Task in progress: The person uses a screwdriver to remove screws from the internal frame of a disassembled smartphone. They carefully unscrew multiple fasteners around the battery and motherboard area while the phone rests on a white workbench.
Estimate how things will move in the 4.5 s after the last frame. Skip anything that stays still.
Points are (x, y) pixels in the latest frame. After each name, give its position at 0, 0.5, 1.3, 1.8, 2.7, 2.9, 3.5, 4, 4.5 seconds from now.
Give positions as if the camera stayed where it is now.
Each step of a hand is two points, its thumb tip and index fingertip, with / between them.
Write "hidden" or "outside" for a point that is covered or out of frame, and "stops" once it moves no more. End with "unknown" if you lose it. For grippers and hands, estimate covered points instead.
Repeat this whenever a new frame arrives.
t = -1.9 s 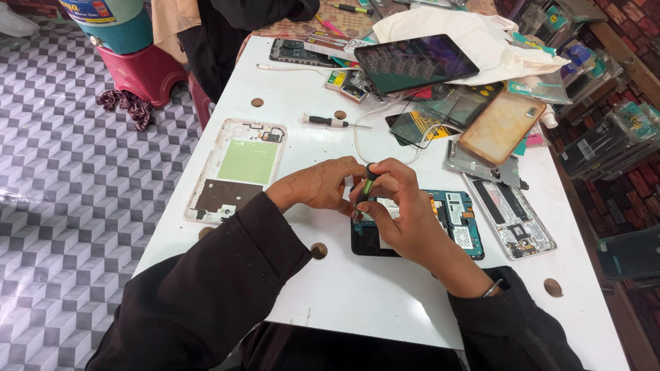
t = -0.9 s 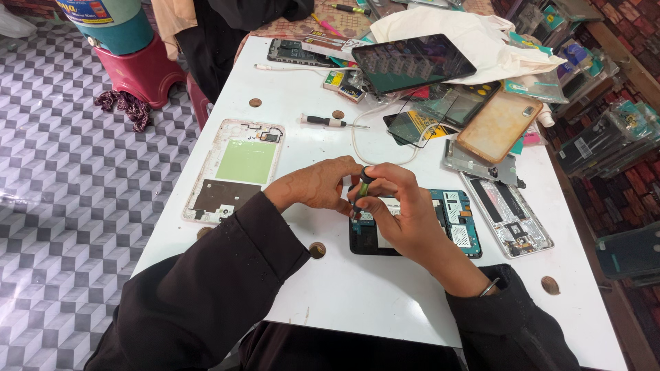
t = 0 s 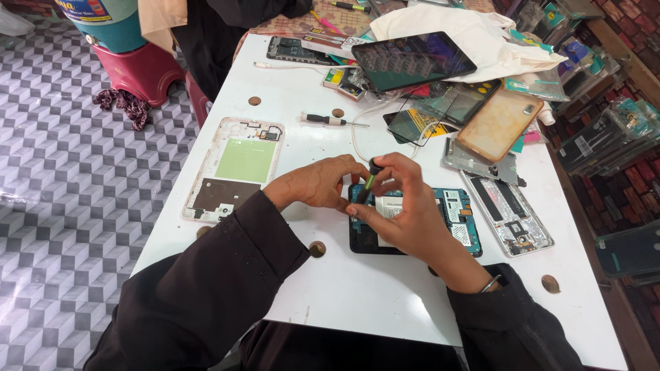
green and black precision screwdriver: (367, 185) (379, 177) (412, 158) (412, 122) (322, 116) (319, 117) (420, 80) (460, 162) (461, 178)
opened phone with blue circuit board and white battery: (414, 221) (413, 221) (412, 219) (409, 219) (408, 214) (407, 213) (408, 221) (404, 218) (399, 219)
left hand: (350, 217)/(367, 180) (351, 219)/(367, 183) (352, 220)/(367, 186) (353, 214)/(356, 194) (382, 274)/(348, 198) (379, 271)/(345, 224) (378, 266)/(347, 220) (362, 262)/(347, 212) (385, 209)/(341, 196)
right hand: (355, 206)/(380, 158) (360, 192)/(399, 148) (404, 155)/(439, 121) (408, 129)/(423, 95) (324, 120)/(316, 119) (322, 118)/(317, 122) (409, 72)/(416, 68) (446, 164)/(449, 155) (464, 185)/(457, 176)

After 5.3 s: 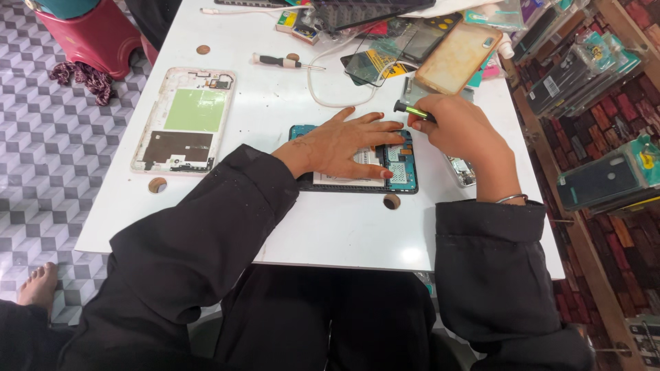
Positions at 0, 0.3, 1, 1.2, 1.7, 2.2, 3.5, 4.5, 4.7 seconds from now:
green and black precision screwdriver: (420, 112) (423, 117) (416, 115) (412, 116) (407, 117) (405, 114) (426, 75) (418, 81) (417, 81)
left hand: (390, 180)/(401, 142) (386, 191)/(403, 140) (385, 173)/(394, 136) (383, 171)/(393, 134) (382, 166)/(391, 135) (382, 166)/(391, 136) (382, 155)/(392, 134) stops
right hand: (417, 125)/(416, 120) (420, 131)/(420, 124) (410, 129)/(416, 103) (407, 129)/(413, 105) (399, 129)/(408, 108) (399, 127)/(403, 103) (430, 63)/(454, 37) (420, 71)/(439, 41) (417, 71)/(437, 40)

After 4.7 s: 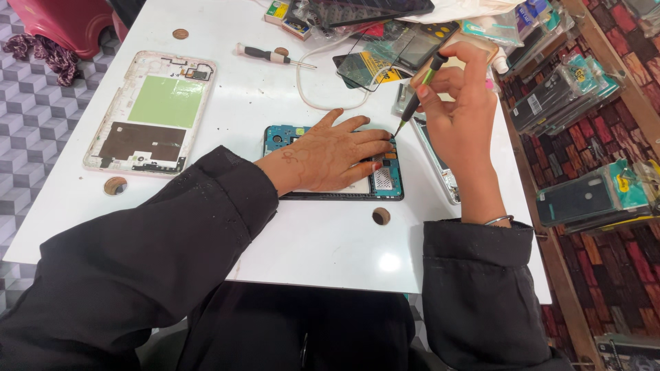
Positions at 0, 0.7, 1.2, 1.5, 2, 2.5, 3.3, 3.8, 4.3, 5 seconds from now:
left hand: (376, 168)/(389, 148) (377, 169)/(392, 147) (373, 171)/(390, 140) (372, 173)/(387, 143) (376, 173)/(381, 153) (376, 169)/(384, 152) (387, 183)/(390, 144) (382, 185)/(392, 157) (379, 187)/(390, 157) (387, 199)/(392, 153)
right hand: (420, 82)/(443, 52) (413, 103)/(452, 72) (415, 95)/(458, 76) (427, 92)/(451, 77) (407, 96)/(438, 65) (410, 98)/(444, 68) (413, 101)/(459, 75) (408, 99)/(440, 71) (413, 102)/(453, 72) (418, 90)/(449, 65)

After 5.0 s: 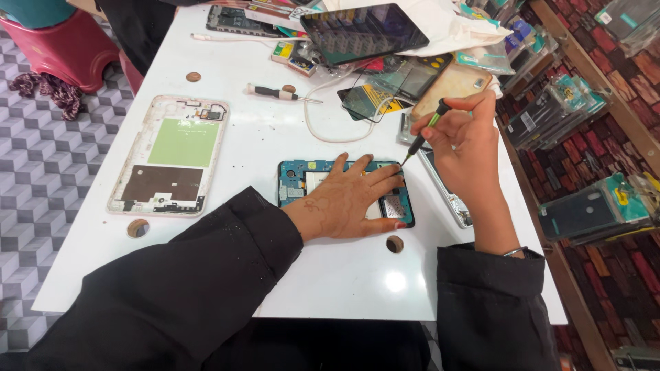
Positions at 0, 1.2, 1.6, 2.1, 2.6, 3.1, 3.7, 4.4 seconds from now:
green and black precision screwdriver: (426, 131) (474, 116) (333, 130) (267, 93) (259, 120) (256, 126) (403, 129) (402, 153)
left hand: (398, 227)/(399, 181) (393, 231)/(396, 182) (397, 233)/(397, 181) (380, 239)/(402, 194) (381, 240)/(400, 193) (380, 237)/(397, 190) (392, 217)/(381, 158) (392, 216)/(381, 162)
right hand: (422, 125)/(450, 103) (475, 108)/(504, 81) (318, 141)/(325, 135) (269, 98)/(266, 94) (257, 134)/(253, 129) (266, 132)/(259, 133) (395, 135)/(399, 130) (395, 159)/(394, 152)

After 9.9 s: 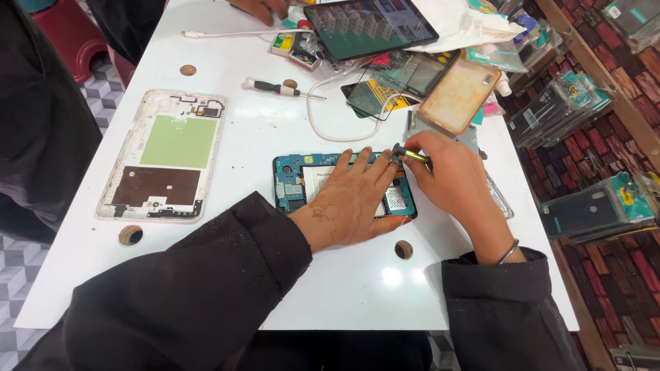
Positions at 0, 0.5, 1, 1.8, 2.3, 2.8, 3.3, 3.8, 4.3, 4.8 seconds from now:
green and black precision screwdriver: (417, 157) (453, 148) (425, 134) (397, 34) (490, 70) (477, 133) (470, 115) (458, 122) (446, 125) (433, 130)
right hand: (405, 158)/(410, 149) (462, 118)/(437, 137) (415, 130)/(418, 121) (391, 73)/(376, 40) (491, 52)/(488, 47) (493, 114)/(463, 122) (458, 123)/(462, 118) (453, 123)/(500, 88) (438, 128)/(477, 95) (417, 149)/(456, 100)

